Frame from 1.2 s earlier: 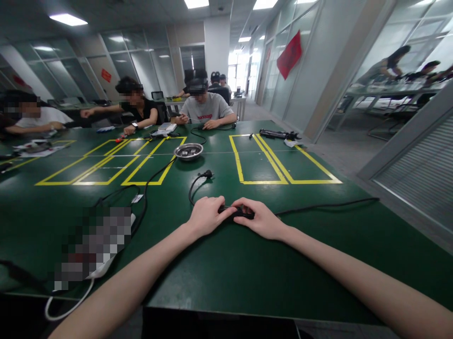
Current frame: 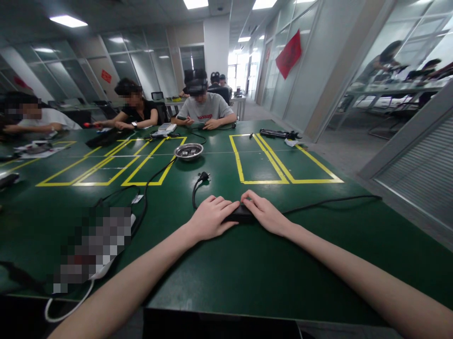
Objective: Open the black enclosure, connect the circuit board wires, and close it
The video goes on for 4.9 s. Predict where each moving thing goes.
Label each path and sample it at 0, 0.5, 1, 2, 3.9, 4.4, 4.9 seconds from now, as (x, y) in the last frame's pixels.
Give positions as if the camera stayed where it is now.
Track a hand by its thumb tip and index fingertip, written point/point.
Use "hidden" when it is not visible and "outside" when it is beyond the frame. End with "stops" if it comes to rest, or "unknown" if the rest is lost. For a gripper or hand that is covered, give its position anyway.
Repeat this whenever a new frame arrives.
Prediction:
black enclosure base: (241, 218) (236, 217) (240, 217) (299, 164) (310, 176) (306, 178) (292, 193)
black enclosure lid: (241, 211) (236, 211) (240, 212) (297, 159) (311, 171) (303, 174) hidden
green circuit board with black power cord: (241, 215) (236, 214) (240, 215) (299, 162) (312, 174) (312, 172) (288, 190)
left hand: (237, 221)/(240, 204) (235, 221)/(232, 212) (234, 221)/(234, 212) (231, 224)/(236, 215) (229, 224)/(233, 219) stops
right hand: (243, 199)/(242, 205) (237, 219)/(236, 212) (239, 222)/(236, 214) (294, 165)/(302, 167) (304, 173)/(312, 171) (305, 172)/(309, 170) unknown

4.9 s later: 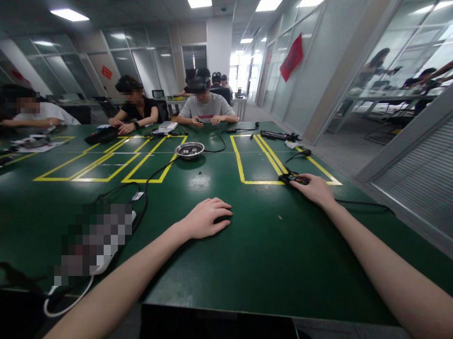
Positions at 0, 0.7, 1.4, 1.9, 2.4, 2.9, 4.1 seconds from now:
black enclosure base: (292, 194) (244, 247) (234, 216) stops
green circuit board with black power cord: (288, 191) (238, 226) (239, 219) (230, 217) (232, 215) (229, 210) (231, 210)
left hand: (229, 223)/(233, 218) (237, 250)/(232, 225) (228, 229)/(231, 207) (227, 223)/(236, 214) (229, 221)/(233, 210) (213, 212)/(215, 212) (212, 210)/(215, 210)

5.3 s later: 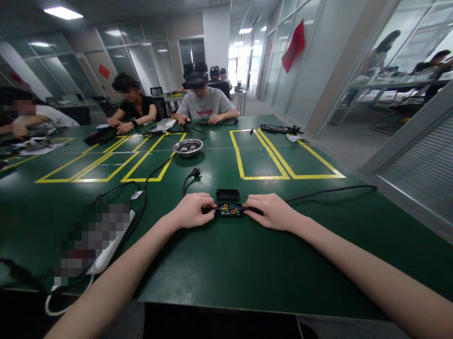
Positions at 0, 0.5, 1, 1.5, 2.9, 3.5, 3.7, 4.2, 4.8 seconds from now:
black enclosure lid: (228, 195) (228, 195) (228, 195) (229, 196) (229, 195) (229, 198) (230, 202) stops
left hand: (213, 212)/(213, 213) (214, 211)/(214, 213) (210, 197)/(214, 195) (214, 197)/(218, 195) (216, 196)/(216, 195) (212, 198)/(215, 199) (213, 200)/(214, 204) (218, 202)/(215, 206) (227, 200)/(225, 204)
right hand: (246, 212)/(246, 213) (244, 210)/(246, 213) (245, 197)/(241, 199) (245, 200)/(236, 200) (247, 200)/(237, 199) (247, 202)/(239, 206) (247, 205)/(244, 211) (246, 208)/(244, 212) (232, 209)/(229, 204)

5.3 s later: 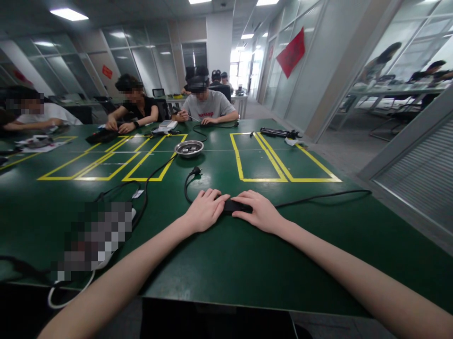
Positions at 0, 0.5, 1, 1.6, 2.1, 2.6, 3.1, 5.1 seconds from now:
left hand: (224, 203)/(228, 198) (227, 212)/(225, 205) (233, 218)/(227, 212) (230, 215)/(232, 208) (229, 218)/(231, 199) (232, 214)/(232, 199) (236, 223)/(239, 196) (233, 223)/(238, 209)
right hand: (231, 214)/(229, 203) (234, 217)/(231, 207) (234, 215)/(230, 210) (235, 215)/(232, 207) (236, 213)/(230, 204) (236, 218)/(232, 206) (239, 208)/(244, 208) unknown

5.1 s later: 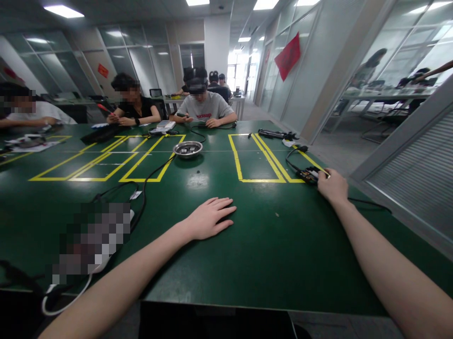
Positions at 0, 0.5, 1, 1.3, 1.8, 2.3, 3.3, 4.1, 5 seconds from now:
black enclosure base: hidden (311, 178) (301, 180) (246, 209) (245, 240) (237, 236) (231, 212) stops
black enclosure lid: hidden hidden (293, 177) (279, 186) (225, 223) (232, 208) (228, 199) stops
green circuit board with black power cord: hidden (312, 174) (304, 177) (248, 200) (238, 219) (239, 220) (235, 214) (228, 208) (229, 212)
left hand: (233, 224)/(237, 210) (232, 224)/(238, 211) (233, 224)/(237, 211) (236, 221)/(237, 202) (232, 237)/(228, 221) (225, 233)/(230, 212) (227, 221)/(231, 210) (216, 209)/(216, 205) (215, 216)/(218, 214)

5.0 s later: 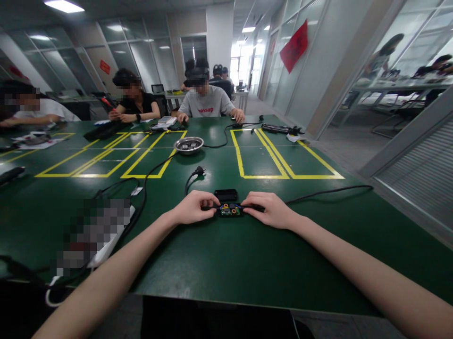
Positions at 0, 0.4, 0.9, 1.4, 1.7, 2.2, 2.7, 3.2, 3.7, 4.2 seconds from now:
black enclosure lid: (226, 195) (226, 195) (226, 195) (226, 195) (227, 193) (228, 192) (229, 193) (230, 200) (231, 202) (233, 202)
left hand: (215, 212)/(218, 210) (214, 211)/(214, 213) (212, 208)/(213, 212) (211, 196)/(211, 199) (214, 195)/(215, 194) (215, 192)/(215, 192) (214, 193)/(215, 194) (219, 196)/(215, 202) (221, 203)/(218, 202) (226, 213)/(220, 205)
right hand: (243, 210)/(241, 210) (244, 211)/(238, 212) (240, 208)/(235, 210) (241, 196)/(235, 196) (243, 194)/(234, 195) (243, 195)/(236, 190) (243, 195)/(238, 194) (244, 198)/(241, 201) (240, 205)/(236, 200) (239, 212)/(233, 202)

